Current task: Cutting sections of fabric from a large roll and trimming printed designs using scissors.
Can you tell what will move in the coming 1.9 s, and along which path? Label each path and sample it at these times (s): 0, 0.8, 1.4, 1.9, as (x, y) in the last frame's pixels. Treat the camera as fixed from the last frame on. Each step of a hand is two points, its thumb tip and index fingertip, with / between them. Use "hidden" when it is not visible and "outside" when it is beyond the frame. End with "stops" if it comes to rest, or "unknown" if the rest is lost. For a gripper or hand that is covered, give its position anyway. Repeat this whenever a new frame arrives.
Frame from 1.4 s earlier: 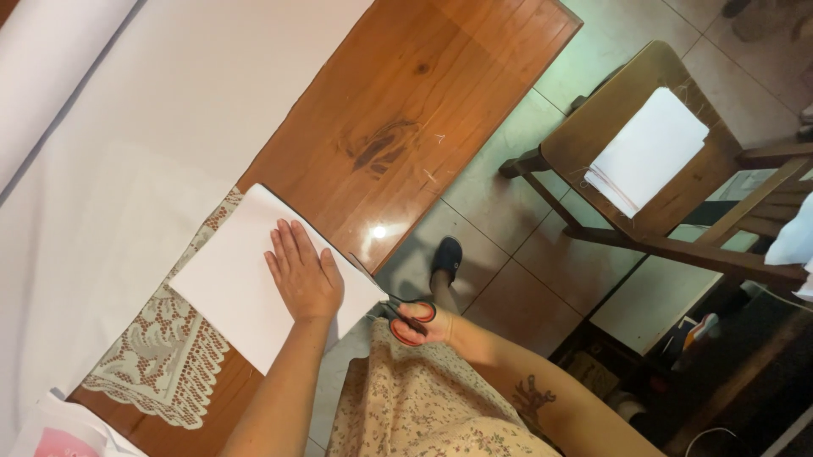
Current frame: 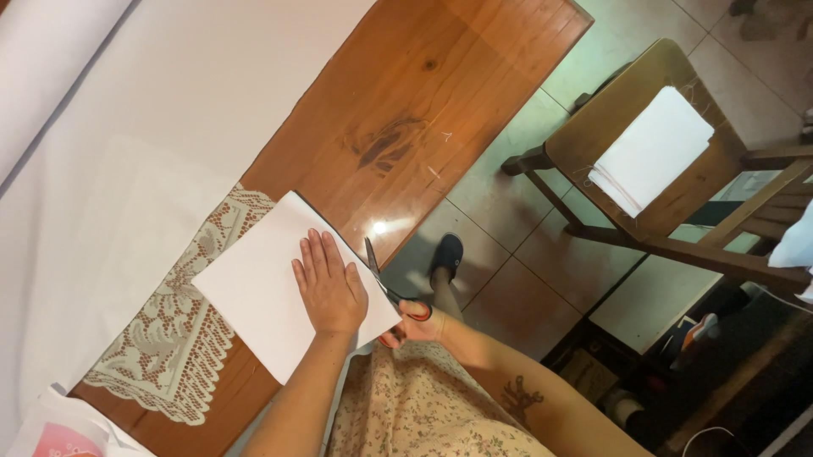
left hand: (350, 265)/(327, 236) (323, 238)/(318, 230) (323, 236)/(302, 210) (337, 249)/(315, 219)

